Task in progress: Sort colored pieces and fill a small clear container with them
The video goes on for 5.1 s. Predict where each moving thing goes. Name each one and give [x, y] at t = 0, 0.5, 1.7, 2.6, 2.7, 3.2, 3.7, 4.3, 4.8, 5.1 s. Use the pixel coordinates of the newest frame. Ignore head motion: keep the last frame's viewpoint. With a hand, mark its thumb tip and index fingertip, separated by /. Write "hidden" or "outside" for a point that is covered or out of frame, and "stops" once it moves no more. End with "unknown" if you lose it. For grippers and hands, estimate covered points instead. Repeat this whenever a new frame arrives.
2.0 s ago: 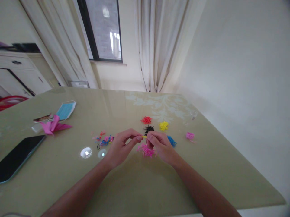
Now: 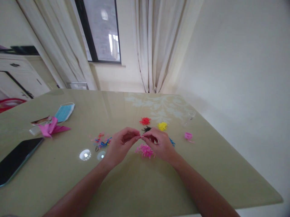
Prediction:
small pink rubber band: [141, 137] [142, 137] [142, 138] [145, 145] hidden hidden hidden hidden hidden hidden
small pink rubber band: hidden hidden hidden hidden hidden [140, 136] [142, 137] [141, 138] [143, 146] hidden
left hand: [140, 137]/[139, 135] [141, 139]/[141, 136] [141, 140]/[141, 138] [110, 132]/[112, 133] [119, 129]/[121, 129] [138, 135]/[138, 134] [140, 137]/[140, 137] [124, 127]/[127, 126] [111, 139]/[112, 140] [114, 133]/[115, 135]
right hand: [142, 138]/[142, 139] [144, 139]/[142, 138] [146, 139]/[142, 138] [146, 144]/[144, 146] [145, 140]/[144, 142] [142, 140]/[142, 137] [145, 138]/[143, 139] [145, 138]/[143, 139] [146, 148]/[145, 148] [145, 144]/[145, 146]

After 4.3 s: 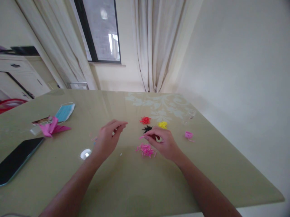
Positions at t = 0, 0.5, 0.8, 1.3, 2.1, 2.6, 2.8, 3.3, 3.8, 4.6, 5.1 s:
small pink rubber band: [141, 137] [143, 146] hidden hidden hidden hidden hidden hidden hidden hidden hidden
small black rubber band: hidden hidden hidden hidden hidden hidden hidden [115, 130] [115, 130] [140, 135] [143, 137]
left hand: [124, 126]/[127, 125] [111, 138]/[112, 139] [114, 132]/[115, 134] [114, 131]/[116, 132] [113, 131]/[111, 133] [112, 133]/[114, 132] [111, 132]/[115, 132] [112, 130]/[113, 132] [111, 130]/[114, 131] [138, 137]/[140, 134] [141, 139]/[142, 137]
right hand: [145, 137]/[143, 138] [146, 147]/[145, 148] [145, 144]/[145, 145] [144, 141]/[143, 143] [144, 140]/[143, 143] [144, 141]/[144, 143] [144, 140]/[143, 143] [145, 140]/[144, 143] [144, 140]/[143, 143] [142, 138]/[142, 135] [145, 138]/[143, 139]

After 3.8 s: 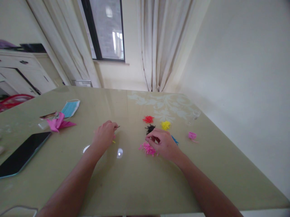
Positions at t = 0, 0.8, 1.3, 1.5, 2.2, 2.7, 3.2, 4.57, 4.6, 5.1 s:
small black rubber band: [118, 127] [144, 133] [147, 136] [146, 135] [148, 139] [156, 134] [154, 125] hidden hidden hidden
small black rubber band: hidden [120, 128] [120, 128] [120, 128] [120, 128] hidden hidden [144, 134] [144, 134] [146, 135]
left hand: [114, 128]/[117, 129] [142, 135]/[144, 133] [145, 138]/[146, 136] [144, 136]/[145, 135] [145, 135]/[144, 142] [120, 129]/[118, 131] [119, 128]/[119, 131] [141, 134]/[139, 131] [140, 133]/[139, 130] [143, 136]/[144, 135]
right hand: [147, 139]/[146, 141] [146, 137]/[146, 134] [149, 137]/[147, 137] [150, 137]/[147, 139] [153, 136]/[155, 147] [158, 131]/[157, 139] [156, 126]/[155, 128] [148, 134]/[148, 137] [148, 134]/[148, 137] [149, 136]/[148, 136]

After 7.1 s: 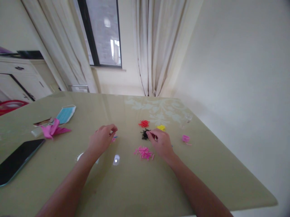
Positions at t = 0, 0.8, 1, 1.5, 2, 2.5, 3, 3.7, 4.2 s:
small yellow rubber band: hidden [128, 129] [135, 133] [141, 137] [149, 127] [160, 127] hidden hidden hidden
left hand: [113, 131]/[115, 131] [128, 130]/[127, 129] [134, 136]/[134, 134] [139, 139]/[139, 138] [142, 124]/[143, 125] [120, 133]/[118, 131] [120, 129]/[121, 130] [118, 129]/[119, 131] [139, 135]/[141, 135]
right hand: [147, 132]/[148, 138] [142, 135]/[141, 135] [140, 140]/[139, 134] [143, 136]/[140, 137] [152, 128]/[152, 128] [162, 125]/[161, 125] [161, 123]/[159, 123] [153, 127]/[151, 128] [144, 133]/[143, 133]

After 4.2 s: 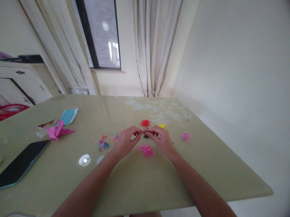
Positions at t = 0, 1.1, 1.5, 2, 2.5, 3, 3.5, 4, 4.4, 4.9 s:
small black rubber band: [144, 132] [145, 130] [149, 130] hidden hidden hidden hidden hidden hidden hidden
small pink rubber band: hidden hidden hidden hidden hidden [144, 131] [145, 131] [145, 132] [145, 131] [144, 145]
left hand: [141, 133]/[143, 133] [140, 129]/[141, 129] [122, 133]/[123, 133] [123, 130]/[124, 132] [124, 129]/[126, 128] [142, 133]/[144, 130] [143, 132]/[145, 130] [145, 134]/[146, 130] [143, 131]/[144, 130] [119, 135]/[122, 137]
right hand: [146, 132]/[144, 132] [150, 130]/[148, 130] [151, 130]/[149, 130] [152, 130]/[150, 131] [151, 129]/[148, 129] [144, 133]/[141, 132] [145, 133]/[144, 133] [146, 132]/[144, 131] [147, 131]/[146, 131] [143, 145]/[143, 146]

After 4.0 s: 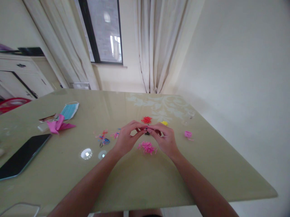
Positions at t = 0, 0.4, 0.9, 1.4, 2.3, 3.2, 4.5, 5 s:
small pink rubber band: [147, 129] [147, 128] [145, 142] hidden hidden hidden hidden hidden
small blue rubber band: hidden hidden hidden [136, 127] [147, 129] [164, 132] hidden hidden
left hand: [146, 131]/[148, 127] [144, 128]/[146, 126] [120, 131]/[123, 133] [135, 123]/[135, 125] [145, 128]/[145, 129] [117, 130]/[118, 132] [129, 122]/[128, 121] [148, 132]/[145, 132]
right hand: [148, 129]/[145, 127] [149, 128]/[148, 128] [144, 142]/[144, 143] [145, 139]/[145, 138] [149, 129]/[147, 134] [165, 132]/[164, 132] [157, 126]/[156, 128] [146, 135]/[148, 134]

